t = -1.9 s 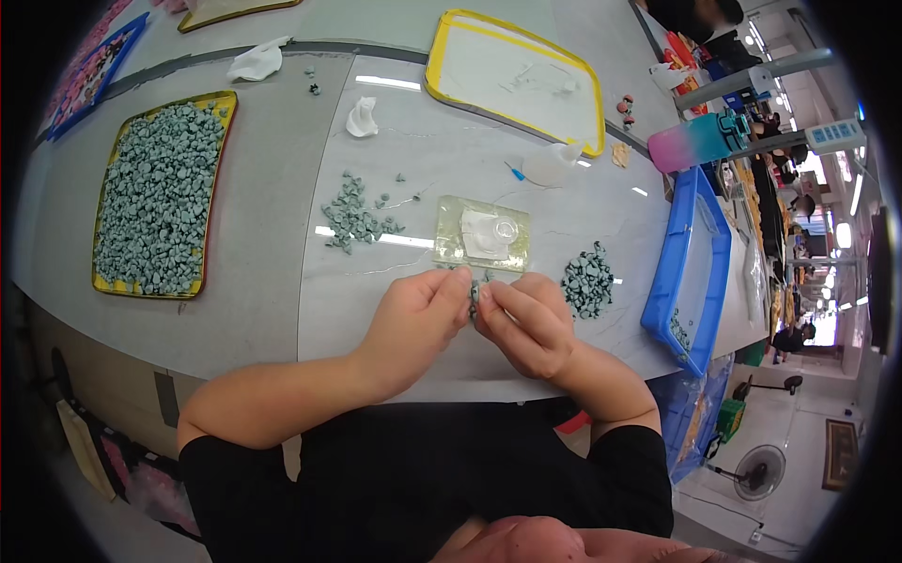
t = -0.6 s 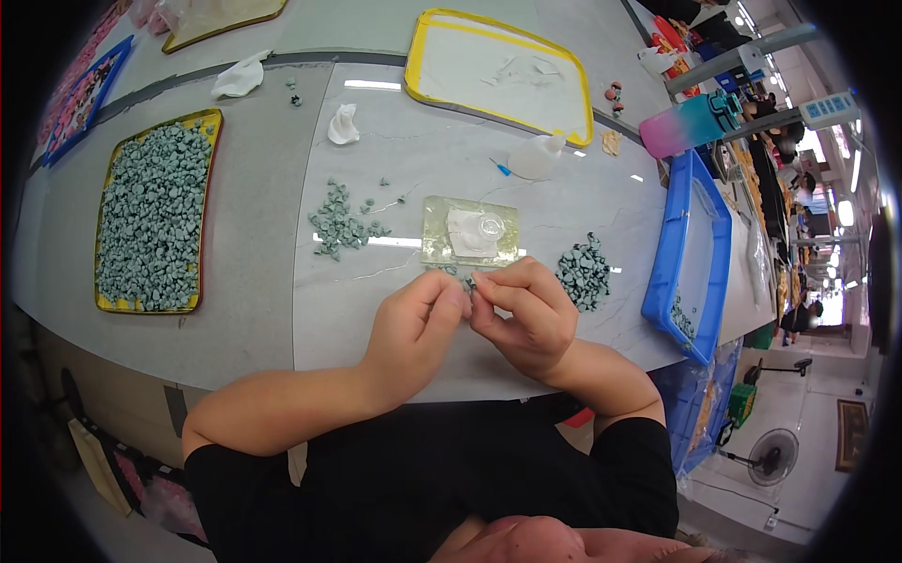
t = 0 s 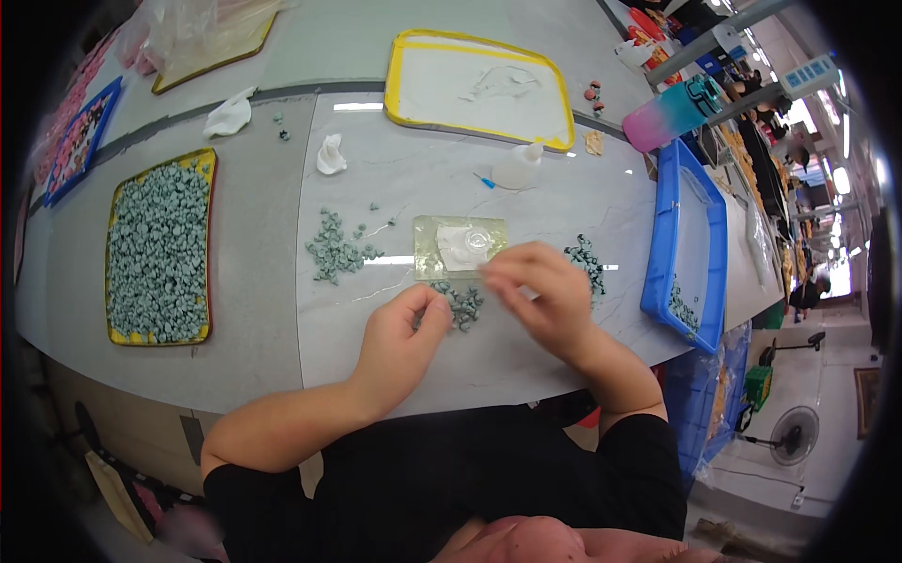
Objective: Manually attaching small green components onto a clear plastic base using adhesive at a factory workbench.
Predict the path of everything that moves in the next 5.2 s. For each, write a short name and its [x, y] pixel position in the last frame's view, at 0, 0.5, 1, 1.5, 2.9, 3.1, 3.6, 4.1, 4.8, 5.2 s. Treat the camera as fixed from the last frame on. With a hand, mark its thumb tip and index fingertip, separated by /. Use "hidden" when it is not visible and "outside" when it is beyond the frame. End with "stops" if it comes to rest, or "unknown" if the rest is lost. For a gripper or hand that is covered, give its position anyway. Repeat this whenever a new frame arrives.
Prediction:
translucent white glue bottle: [514, 167] [624, 159] [626, 214] [601, 227] [570, 233] [586, 204] [551, 178] [524, 179] stops
left hand: [446, 305]/[446, 321] [670, 323]/[666, 352] [667, 286]/[669, 274] [657, 262]/[664, 276] [655, 270]/[654, 270] [668, 278]/[669, 279] [701, 314]/[695, 297] [637, 290]/[630, 281] [614, 299]/[608, 288] [571, 267]/[571, 258]
right hand: [487, 290]/[484, 275] [673, 180]/[674, 156] [702, 217]/[709, 183] [702, 219]/[696, 192] [694, 223]/[693, 196] [689, 207]/[694, 178] [685, 191]/[683, 160] [690, 302]/[711, 219] [651, 245]/[644, 222] [631, 240]/[615, 222]

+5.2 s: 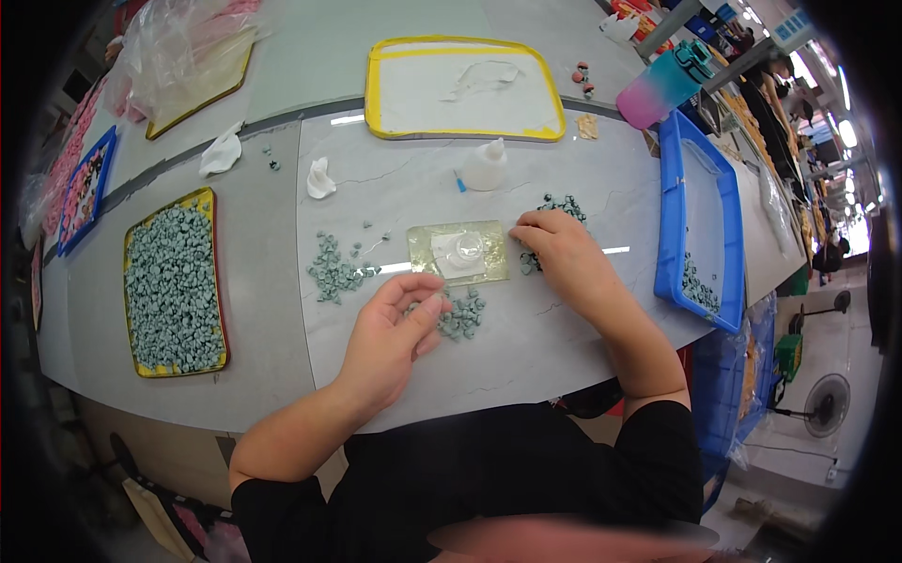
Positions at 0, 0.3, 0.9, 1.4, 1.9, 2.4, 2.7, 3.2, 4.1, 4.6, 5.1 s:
small green and black component: hidden hidden [474, 247] [482, 259] [410, 323] [427, 310] [460, 268] [448, 245] [445, 243] [453, 235] [442, 243]
left hand: [433, 299]/[439, 288] [407, 288]/[420, 278] [418, 307]/[432, 297] [415, 318]/[432, 312] [399, 329]/[421, 330] [422, 319]/[436, 317] [432, 313]/[446, 304] [418, 299]/[425, 299] [423, 302]/[423, 291] [404, 290]/[407, 295] [402, 285]/[407, 297]
right hand: [538, 248]/[518, 231] [524, 256]/[510, 243] [510, 246]/[499, 230] [487, 265]/[484, 250] [429, 333]/[412, 315] [451, 326]/[434, 313] [478, 276]/[471, 265] [466, 257]/[456, 246] [465, 258]/[453, 245] [467, 246]/[462, 237] [459, 255]/[450, 244]

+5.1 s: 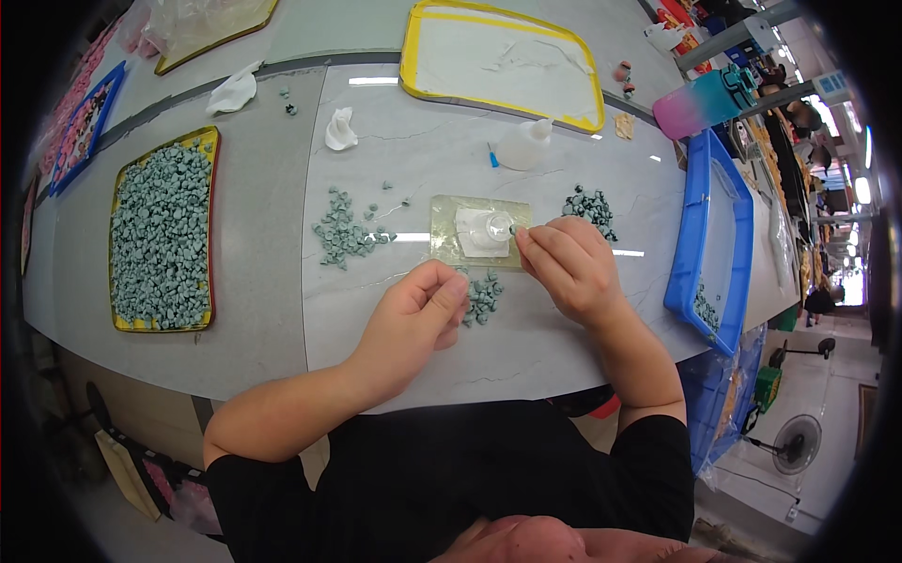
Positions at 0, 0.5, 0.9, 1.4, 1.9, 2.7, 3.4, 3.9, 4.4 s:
small green and black component: [513, 229] [506, 234] [501, 233] [509, 237] [474, 272] [441, 294] [420, 281] [425, 284] [512, 258]
left hand: [458, 278]/[462, 295] [449, 276]/[455, 301] [446, 276]/[450, 304] [435, 272]/[444, 287] [435, 268]/[436, 299] [422, 291]/[428, 314] [401, 289]/[407, 312] [406, 285]/[405, 315] [441, 298]/[440, 320]
right hand: [528, 248]/[527, 234] [522, 253]/[517, 237] [519, 258]/[512, 237] [517, 244]/[521, 246] [484, 279]/[487, 273] [453, 306]/[446, 294] [437, 289]/[424, 276] [441, 294]/[429, 281] [530, 254]/[524, 242]

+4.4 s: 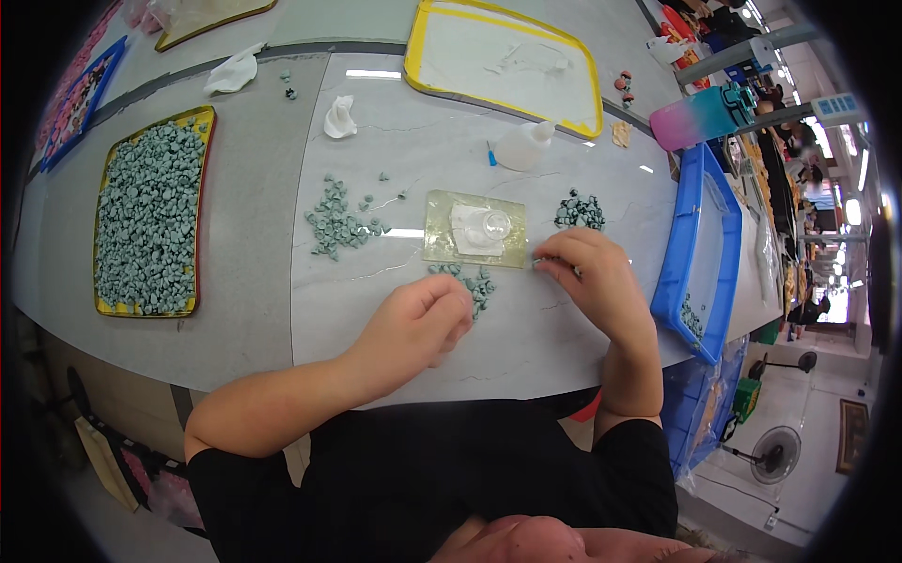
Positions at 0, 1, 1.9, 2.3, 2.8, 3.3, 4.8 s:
small green and black component: hidden [310, 372] [378, 331] [507, 233] [504, 239] [465, 280] [431, 293]
left hand: [465, 300]/[463, 322] [301, 374]/[335, 372] [355, 352]/[385, 342] [459, 306]/[473, 308] [447, 301]/[464, 289] [418, 287]/[423, 302] [419, 308]/[419, 309]
right hand: [552, 259]/[547, 246] [325, 385]/[290, 382] [407, 341]/[383, 336] [526, 262]/[520, 237] [516, 262]/[513, 245] [473, 293]/[475, 284] [449, 303]/[434, 289]

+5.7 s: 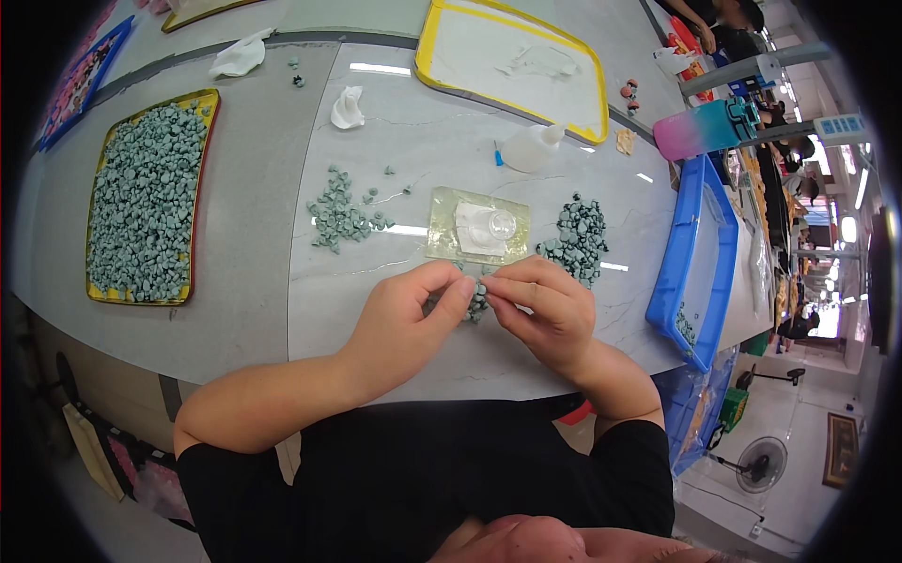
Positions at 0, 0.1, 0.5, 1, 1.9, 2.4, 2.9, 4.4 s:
small green and black component: [479, 284] [480, 285] [498, 271] hidden hidden hidden hidden hidden
small green and black component: hidden hidden hidden hidden [560, 253] [491, 302] [468, 311] [520, 260]
left hand: [469, 284]/[463, 305] [470, 287]/[464, 305] [485, 302]/[476, 306] [485, 304]/[478, 300] [472, 285]/[483, 273] [480, 302]/[482, 319] [462, 317]/[459, 329] [465, 287]/[468, 285]
right hand: [493, 294]/[488, 280] [493, 294]/[488, 280] [513, 281]/[509, 263] unknown

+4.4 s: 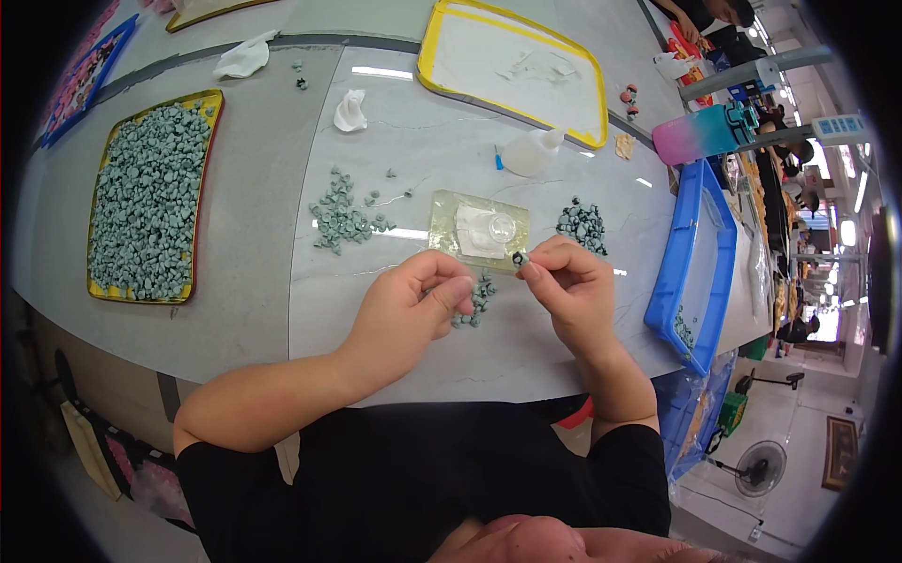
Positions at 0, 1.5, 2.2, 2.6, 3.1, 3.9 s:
small green and black component: [519, 259] [439, 311] [438, 308] [434, 311] [450, 300] [450, 297]
left hand: [466, 284]/[469, 282] [424, 291]/[421, 328] [422, 294]/[416, 324] [420, 305]/[422, 320] [431, 303]/[434, 316] [430, 304]/[425, 337]
right hand: [524, 272]/[523, 266] [452, 318]/[449, 318] [452, 316]/[442, 307] [442, 318]/[437, 312] [460, 310]/[454, 298] [466, 313]/[457, 298]

